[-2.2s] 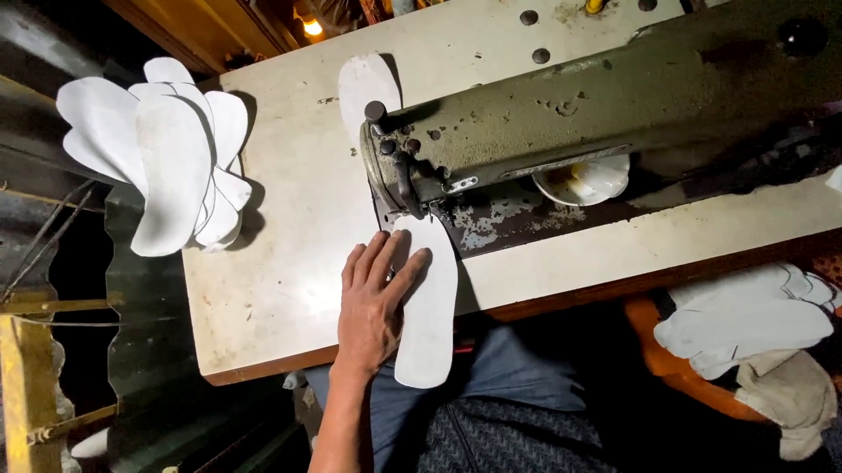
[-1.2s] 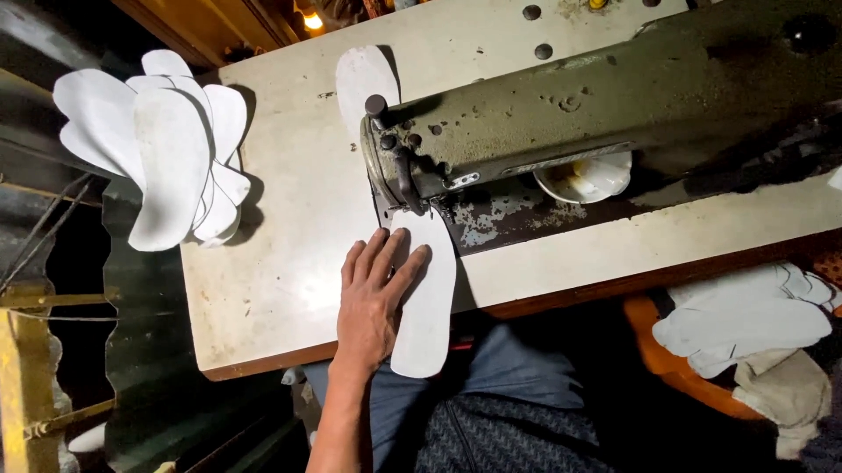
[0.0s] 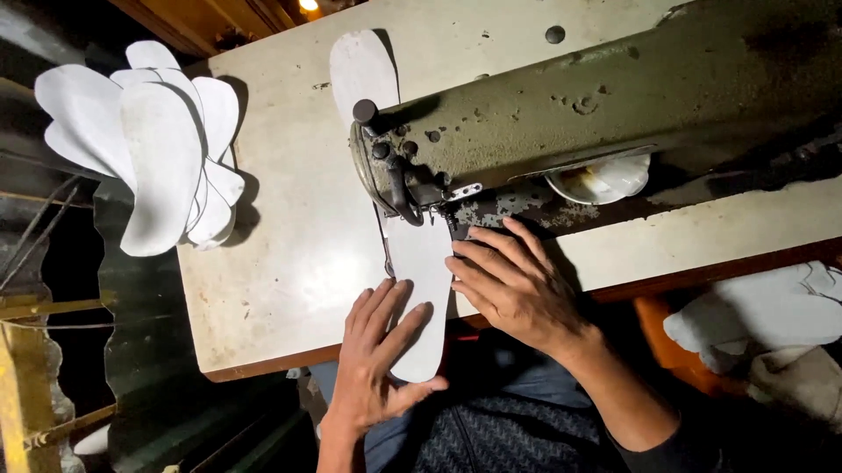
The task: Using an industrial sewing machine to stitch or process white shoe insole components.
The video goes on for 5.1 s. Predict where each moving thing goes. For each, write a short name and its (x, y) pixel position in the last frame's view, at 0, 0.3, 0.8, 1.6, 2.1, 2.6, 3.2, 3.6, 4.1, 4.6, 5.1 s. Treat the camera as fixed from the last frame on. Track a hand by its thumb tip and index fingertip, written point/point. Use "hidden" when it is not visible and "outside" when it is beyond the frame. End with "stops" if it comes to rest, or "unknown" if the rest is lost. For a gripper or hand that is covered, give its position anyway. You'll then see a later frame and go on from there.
white shoe insole: (422, 282) (423, 280) (427, 274) (432, 271) (433, 263) (433, 258) (433, 252) (433, 245) (429, 241) (425, 235) (425, 234)
white shoe insole: (362, 92) (362, 92) (362, 92) (363, 95) (305, 143) (123, 142) (150, 164) stops
left hand: (447, 384)/(425, 306) (443, 373)/(425, 307) (457, 365)/(437, 305) (376, 212)/(379, 201) (326, 220)/(322, 199) (62, 228)/(56, 204) (350, 277)/(328, 246) (453, 332)/(426, 265) (452, 320)/(420, 264) (447, 312)/(418, 268) (439, 307)/(419, 273)
right hand: (454, 279)/(450, 259) (455, 280)/(450, 260) (460, 279)/(453, 259) (463, 287)/(443, 263) (464, 287)/(443, 268) (474, 292)/(448, 265) (474, 285)/(453, 263) (467, 283)/(456, 269) (459, 287)/(449, 269) (450, 285)/(446, 259) (446, 289)/(445, 257)

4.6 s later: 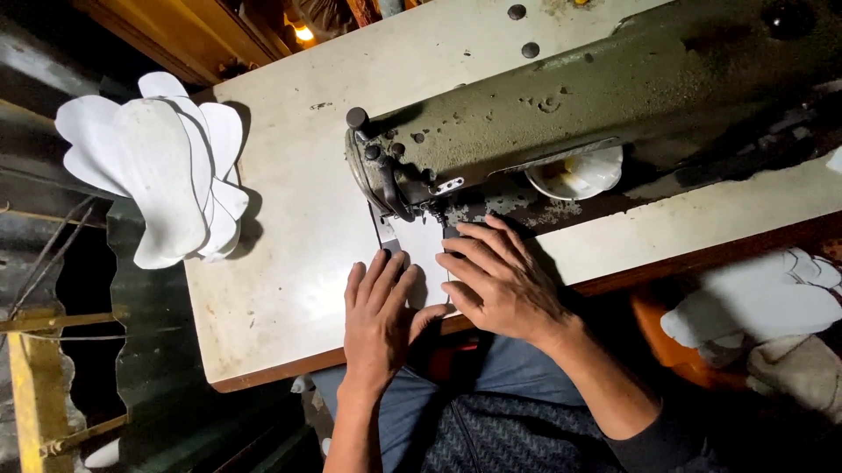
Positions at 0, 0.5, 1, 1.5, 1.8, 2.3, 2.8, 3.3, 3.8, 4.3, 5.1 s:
white shoe insole: (420, 236) (420, 235) (418, 235) (418, 231) (418, 230) (416, 230) (415, 229) (414, 227) (411, 227) (409, 225) (373, 169)
left hand: (444, 310)/(414, 268) (436, 305)/(416, 272) (438, 295)/(415, 268) (432, 289)/(408, 250) (431, 285)/(405, 243) (430, 280)/(393, 221) (422, 275)/(397, 209) (425, 267)/(398, 199) (420, 259)/(395, 194) (419, 251)/(390, 185) (421, 241)/(385, 178)
right hand: (445, 281)/(439, 256) (441, 285)/(439, 255) (438, 282)/(436, 254) (437, 274)/(434, 250) (438, 270)/(437, 259) (434, 264)/(434, 249) (435, 264)/(434, 250) (432, 267)/(433, 246) (430, 270)/(431, 240) (429, 269)/(429, 236) (426, 268)/(433, 224)

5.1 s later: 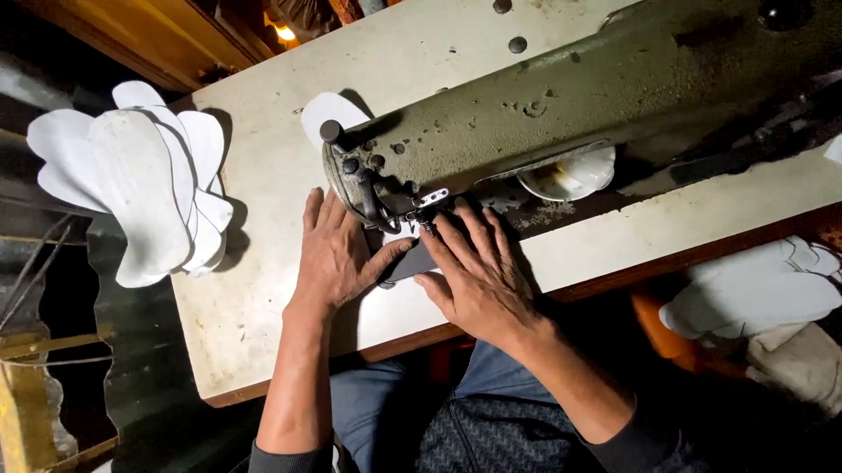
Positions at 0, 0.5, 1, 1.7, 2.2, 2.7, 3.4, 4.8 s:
white shoe insole: (360, 177) (330, 203) (352, 268) (430, 288) (431, 287) (426, 279) (422, 264) (407, 248)
left hand: (413, 249)/(373, 185) (405, 259)/(368, 226) (412, 293)/(392, 264) (459, 336)/(454, 297) (476, 346)/(435, 297) (477, 338)/(445, 294) (459, 326)/(438, 287) (416, 298)/(394, 268)
right hand: (419, 278)/(425, 232) (420, 275)/(423, 230) (421, 274)/(423, 230) (447, 259)/(431, 236) (453, 260)/(429, 242) (459, 257)/(433, 240) (456, 256)/(441, 240) (435, 275)/(430, 244)

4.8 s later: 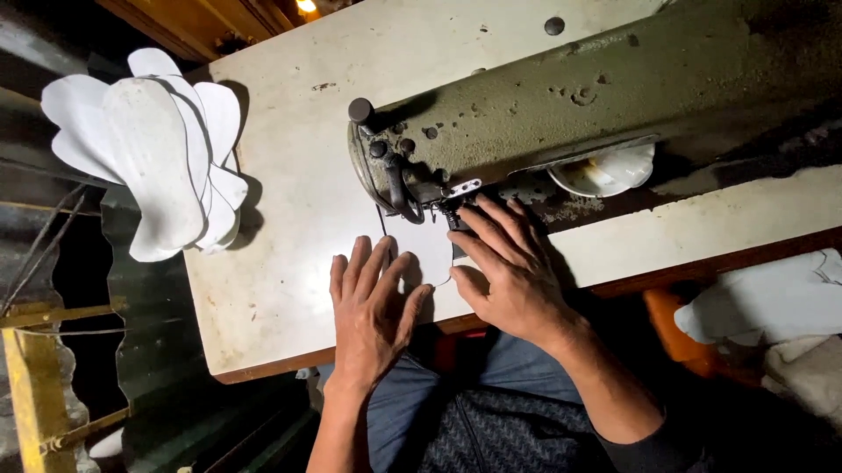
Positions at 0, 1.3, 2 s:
white shoe insole: (424, 236) (414, 225) (406, 225)
left hand: (430, 288)/(409, 256) (420, 257)/(398, 216) (423, 247)/(397, 213)
right hand: (452, 266)/(448, 234) (440, 251)/(445, 221) (441, 249)/(444, 217)

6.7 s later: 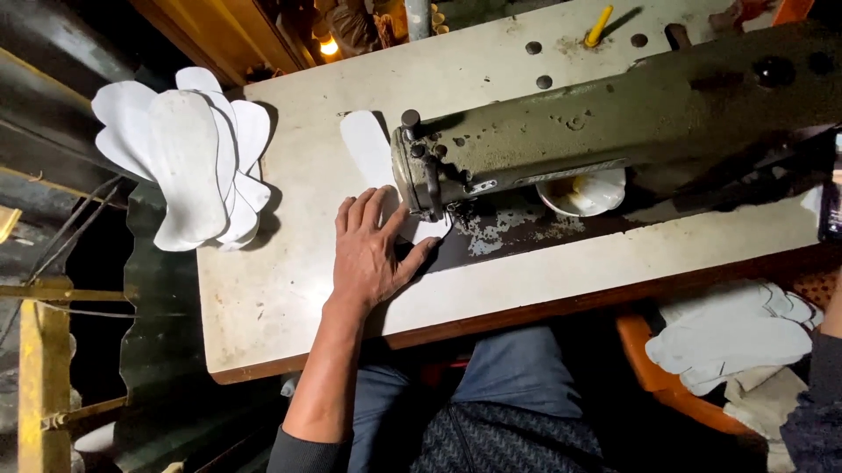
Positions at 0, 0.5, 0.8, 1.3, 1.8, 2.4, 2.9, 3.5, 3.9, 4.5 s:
white shoe insole: (387, 181) (383, 182) (382, 184) (371, 239) (411, 277) (437, 278) (437, 269) (437, 260) (436, 254) (437, 249)
left hand: (433, 242)/(409, 207) (435, 242)/(408, 204) (434, 244)/(405, 207) (437, 269)/(408, 235) (435, 297)/(420, 265) (473, 349)/(456, 313) (458, 353)/(445, 311) (454, 345)/(439, 302) (448, 339)/(441, 305) (447, 329)/(437, 300)

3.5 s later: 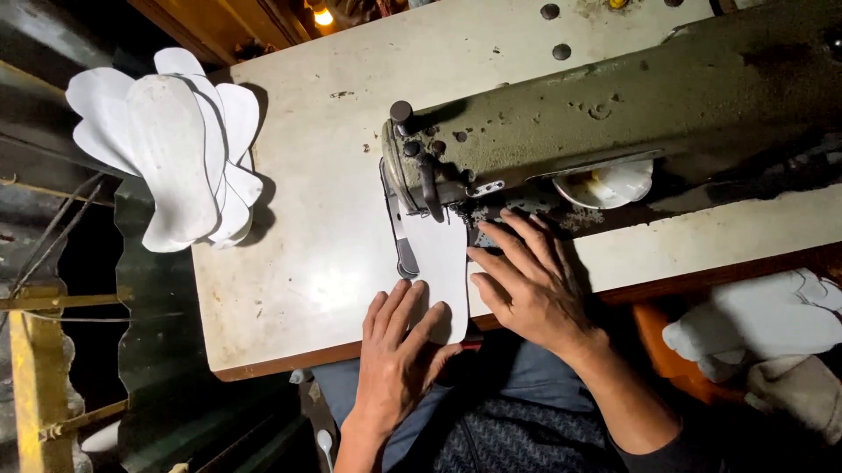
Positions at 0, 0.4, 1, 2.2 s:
white shoe insole: (439, 258) (438, 252) (439, 246) (436, 237)
left hand: (458, 347)/(442, 303) (452, 341)/(444, 306) (451, 330)/(440, 300) (438, 301)/(430, 281)

